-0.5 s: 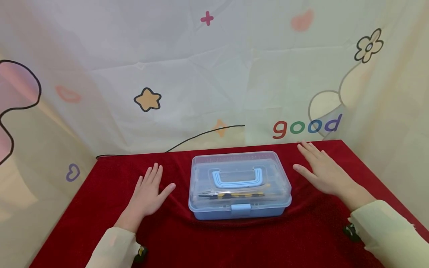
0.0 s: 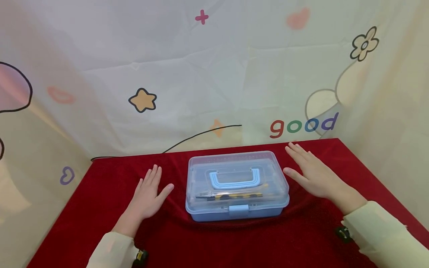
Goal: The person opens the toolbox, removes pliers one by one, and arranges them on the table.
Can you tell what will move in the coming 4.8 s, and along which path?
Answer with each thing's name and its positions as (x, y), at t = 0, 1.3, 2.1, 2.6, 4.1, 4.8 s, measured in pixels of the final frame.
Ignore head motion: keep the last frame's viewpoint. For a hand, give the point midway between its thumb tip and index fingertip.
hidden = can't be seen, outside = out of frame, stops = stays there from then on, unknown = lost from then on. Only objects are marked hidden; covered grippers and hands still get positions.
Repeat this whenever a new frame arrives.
left hand: (173, 173) (187, 172) (197, 171) stops
right hand: (282, 158) (267, 166) (261, 169) (256, 178) (249, 211) (246, 207)

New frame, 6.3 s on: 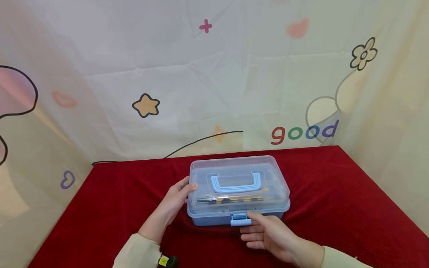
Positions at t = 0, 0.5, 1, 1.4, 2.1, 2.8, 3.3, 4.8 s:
right hand: (246, 212) (247, 220) (250, 220) (249, 221) (255, 215) (260, 208) (270, 193) (274, 175)

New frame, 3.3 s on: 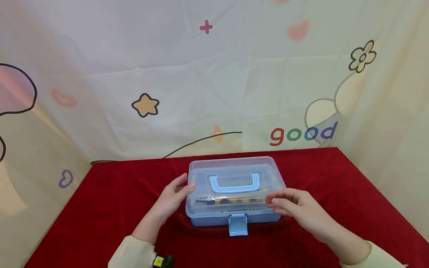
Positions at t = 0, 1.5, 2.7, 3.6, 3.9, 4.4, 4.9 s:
left hand: (196, 176) (199, 182) (199, 189) (196, 182) (195, 180) (195, 178) (194, 176)
right hand: (268, 194) (273, 176) (275, 186) (278, 180) (279, 178) (279, 176) (280, 171)

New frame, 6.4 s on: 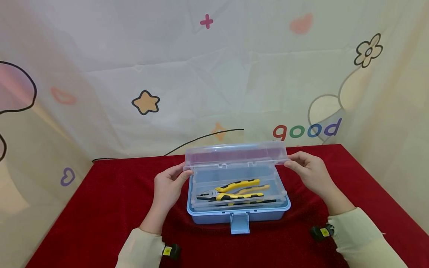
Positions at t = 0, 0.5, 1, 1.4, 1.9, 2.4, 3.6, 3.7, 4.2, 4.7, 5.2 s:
left hand: (194, 164) (195, 157) (195, 150) (191, 147) (190, 146) (191, 144) (193, 147) (193, 149) (193, 152) stops
right hand: (282, 159) (281, 152) (279, 145) (279, 140) (276, 134) (276, 129) (273, 134) (273, 134) (272, 137) stops

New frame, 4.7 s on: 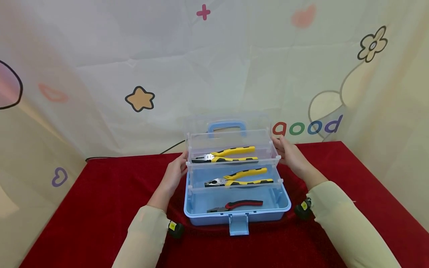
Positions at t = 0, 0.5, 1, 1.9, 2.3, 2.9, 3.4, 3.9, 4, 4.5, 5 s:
left hand: (191, 152) (192, 150) (192, 151) (193, 160) (192, 160) (191, 167) (191, 171) (192, 174) stops
right hand: (271, 135) (270, 136) (269, 137) (265, 145) unknown

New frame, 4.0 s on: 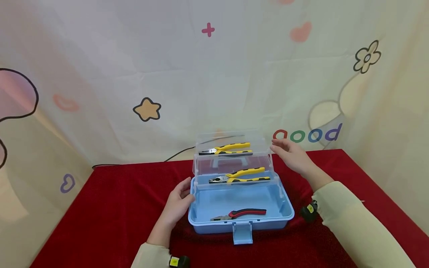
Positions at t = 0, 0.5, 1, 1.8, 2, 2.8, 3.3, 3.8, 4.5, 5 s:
right hand: (271, 144) (258, 138) (251, 139) (248, 145) (247, 146) (246, 142) (245, 142) (246, 138) (240, 142) (237, 153)

